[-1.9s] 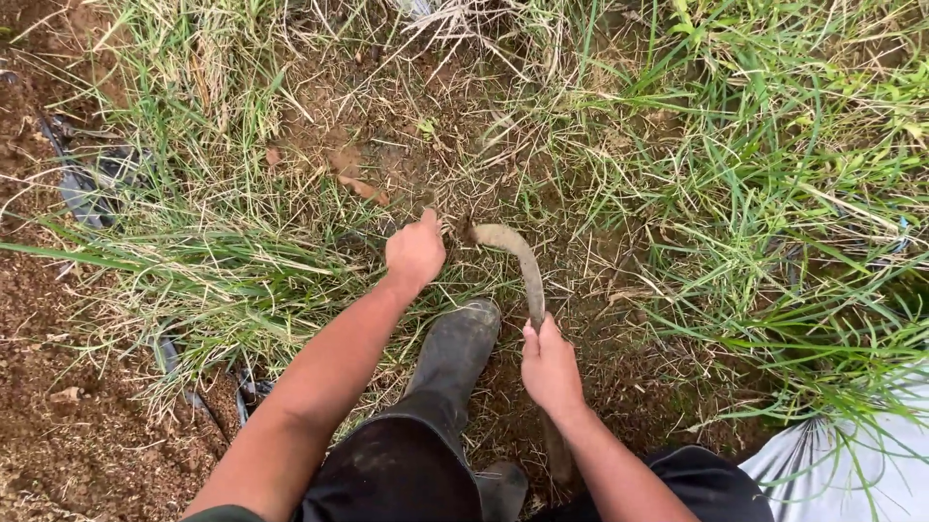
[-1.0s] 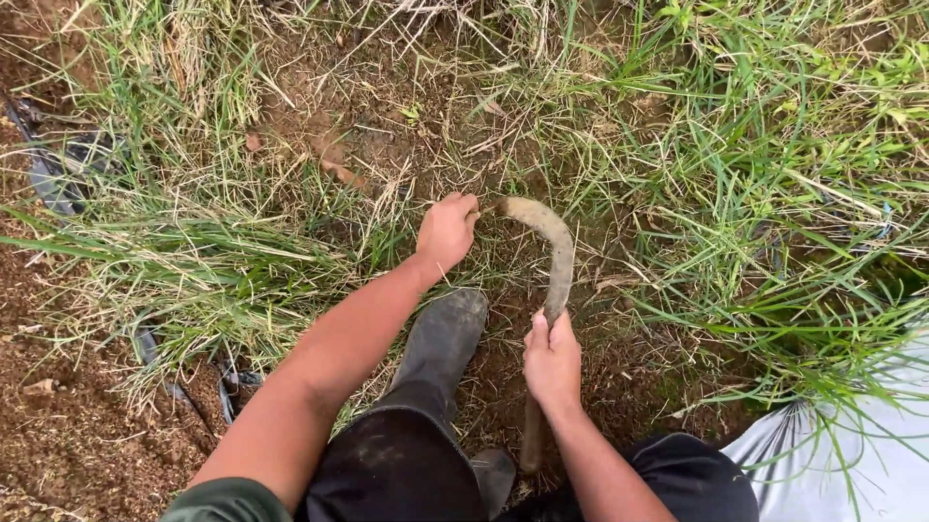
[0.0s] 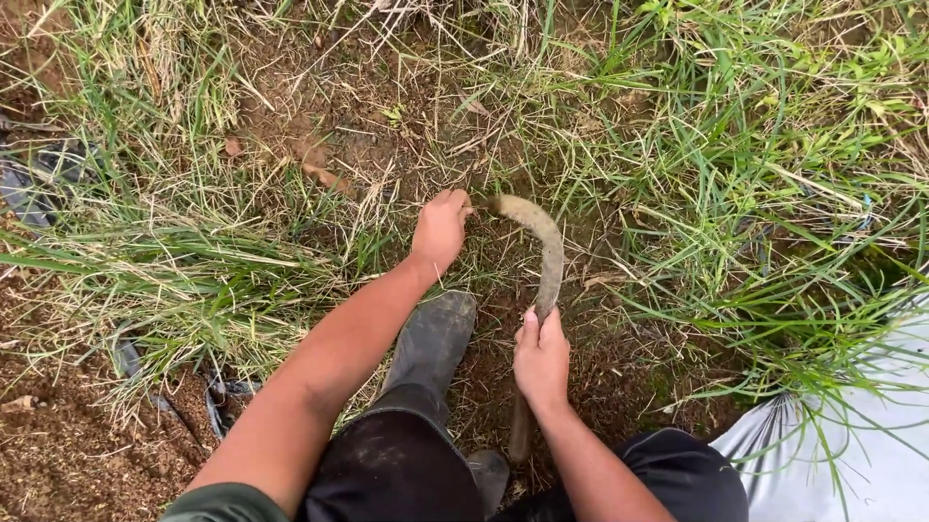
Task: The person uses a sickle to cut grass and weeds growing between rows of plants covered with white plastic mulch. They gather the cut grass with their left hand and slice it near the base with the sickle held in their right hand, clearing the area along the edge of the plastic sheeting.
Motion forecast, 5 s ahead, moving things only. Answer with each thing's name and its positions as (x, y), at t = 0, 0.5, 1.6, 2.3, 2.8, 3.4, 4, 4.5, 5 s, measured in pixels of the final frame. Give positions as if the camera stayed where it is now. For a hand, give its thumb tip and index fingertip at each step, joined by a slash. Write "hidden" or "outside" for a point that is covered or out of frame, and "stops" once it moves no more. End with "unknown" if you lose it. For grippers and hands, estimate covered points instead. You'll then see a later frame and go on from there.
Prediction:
curved sickle with wooden handle: (549, 287) (542, 291) (558, 274) (543, 266) (559, 264) (576, 253) (514, 206) (521, 231) (547, 238)
left hand: (471, 210)/(466, 212) (470, 208)/(466, 212) (475, 199)/(471, 183) (446, 176)/(443, 178) (415, 158)/(412, 162) (428, 143)/(420, 139) (419, 151)/(412, 157) (375, 164)/(370, 162) (458, 161)/(454, 157)
right hand: (534, 314)/(524, 320) (527, 315)/(518, 323) (541, 300)/(530, 304) (527, 291)/(517, 298) (544, 287)/(532, 291) (555, 280)/(543, 281) (497, 236)/(492, 237) (505, 262)/(494, 266) (526, 265)/(515, 267)

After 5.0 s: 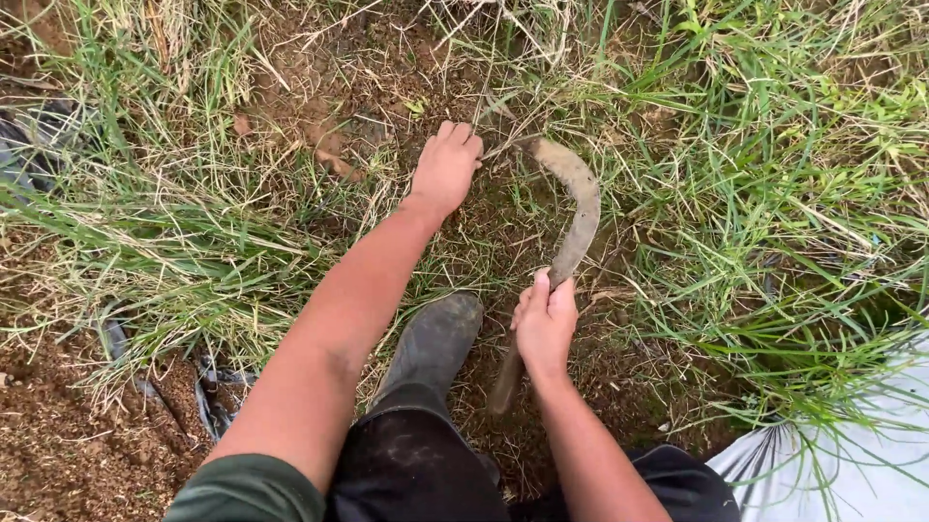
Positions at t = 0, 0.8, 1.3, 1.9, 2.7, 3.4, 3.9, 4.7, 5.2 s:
curved sickle with wooden handle: (569, 254) (507, 248) (634, 282) (601, 289) (605, 290) (591, 291) (592, 291) (576, 276) (578, 281)
left hand: (476, 164)/(473, 158) (433, 146)/(431, 145) (485, 172)/(478, 183) (509, 197)/(515, 200) (512, 203)/(507, 206) (510, 197)/(509, 199) (508, 194)/(507, 195) (498, 190)/(491, 192) (485, 185)/(475, 189)
right hand: (545, 279)/(533, 280) (502, 268)/(494, 272) (611, 309)/(597, 307) (587, 311)/(572, 319) (582, 315)/(568, 317) (570, 317)/(559, 315) (570, 313)/(560, 310) (559, 302)/(553, 299) (550, 306)/(545, 304)

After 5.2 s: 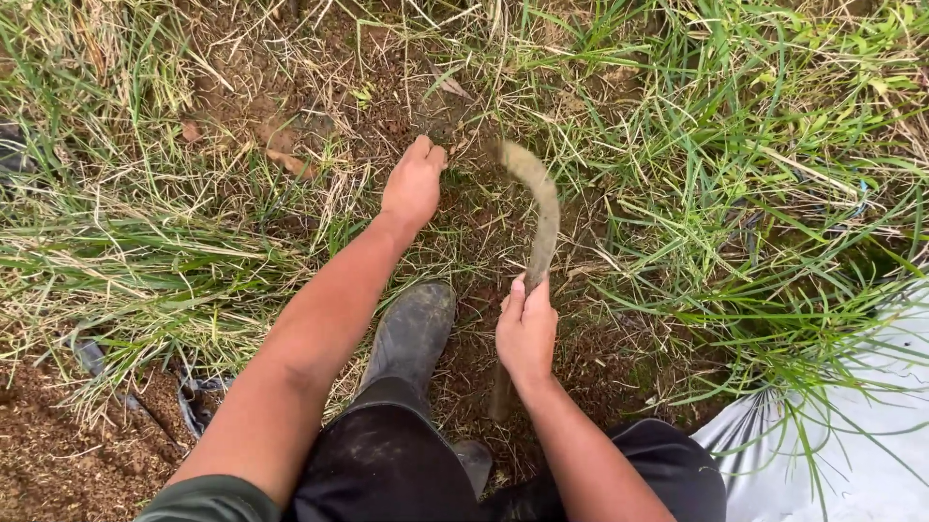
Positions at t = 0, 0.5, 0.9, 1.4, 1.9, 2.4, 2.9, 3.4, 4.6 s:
curved sickle with wooden handle: (540, 258) (551, 255) (533, 262) (583, 262) (571, 286) (578, 287) (571, 283) (571, 283) (572, 273)
left hand: (445, 167)/(436, 171) (464, 175)/(458, 157) (466, 174)/(462, 174) (426, 159)/(425, 158) (490, 197)/(482, 197) (476, 192)/(471, 195) (497, 192)/(492, 190) (482, 186)/(477, 190) (428, 220)/(424, 220)
right hand: (513, 287)/(509, 285) (531, 278)/(518, 281) (518, 287)/(510, 286) (558, 291)/(544, 284) (548, 316)/(538, 308) (552, 313)/(540, 308) (549, 308)/(537, 303) (548, 306)/(535, 305) (558, 296)/(542, 304)

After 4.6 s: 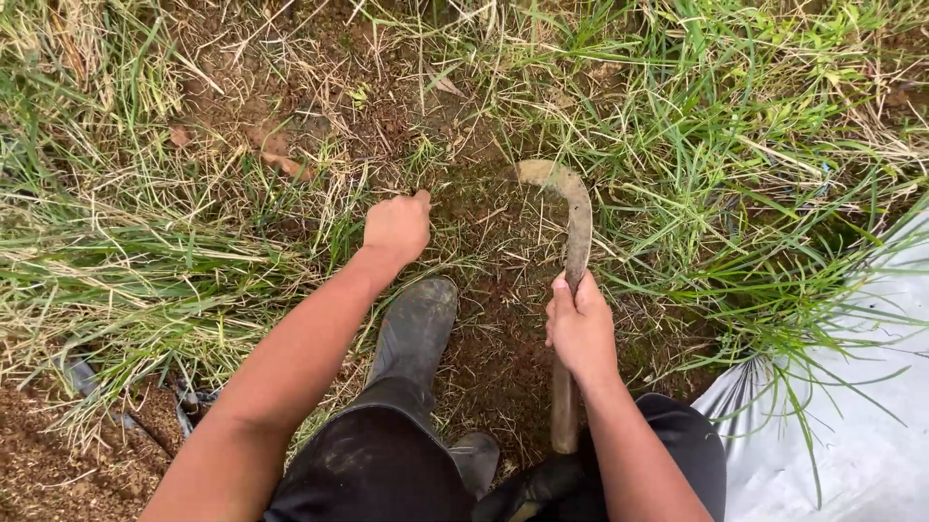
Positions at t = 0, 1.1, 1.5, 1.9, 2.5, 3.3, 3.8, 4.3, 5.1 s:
curved sickle with wooden handle: (576, 261) (643, 336) (668, 347) (781, 362) (795, 411) outside (831, 477) (849, 482) (800, 444)
tuft of long green grass: (777, 299) (777, 299) (777, 299) (777, 299) (777, 299) (736, 291) (715, 277) (715, 275) (694, 255)
left hand: (426, 220)/(421, 220) (499, 248)/(496, 230) (503, 342)/(501, 337) (554, 342)/(550, 335) (623, 320)/(654, 317) (713, 332)/(722, 307) (713, 311)/(712, 297) (717, 308)/(710, 299) (702, 305)/(688, 297)
right hand: (565, 283)/(550, 292) (626, 360)/(612, 370) (655, 369)/(637, 382) (713, 378)/(717, 373) (769, 431)/(753, 407) outside/(879, 500) (813, 495)/(801, 464) (801, 482)/(797, 452) (781, 460)/(759, 427)

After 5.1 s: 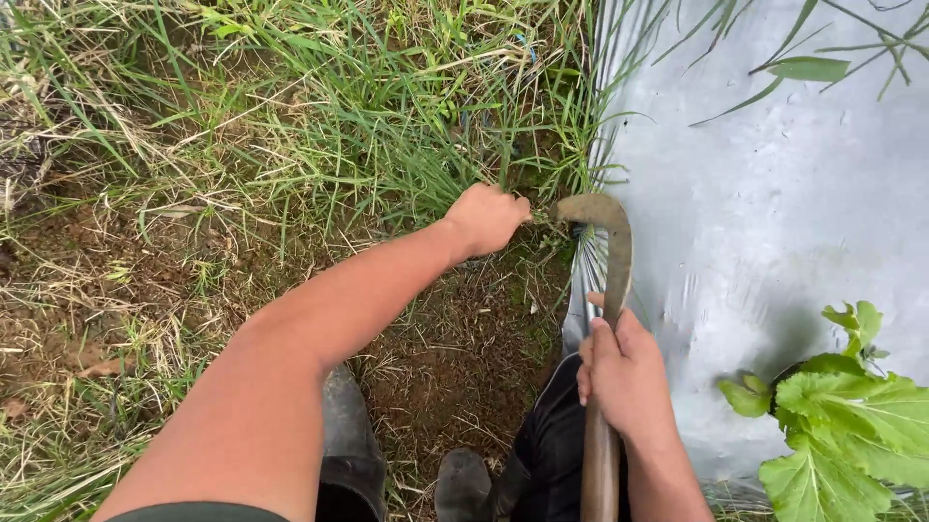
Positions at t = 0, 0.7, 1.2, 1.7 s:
curved sickle with wooden handle: (615, 293) (637, 269) (549, 308) (737, 276)
tuft of long green grass: (467, 186) (453, 179) (434, 181) (454, 199)
left hand: (518, 216)/(509, 216) (506, 200)/(500, 203) (483, 227)/(473, 225) (585, 248)/(575, 246)
right hand: (604, 321)/(582, 301) (608, 304)/(592, 280) (552, 335)/(532, 323) (668, 297)/(670, 274)

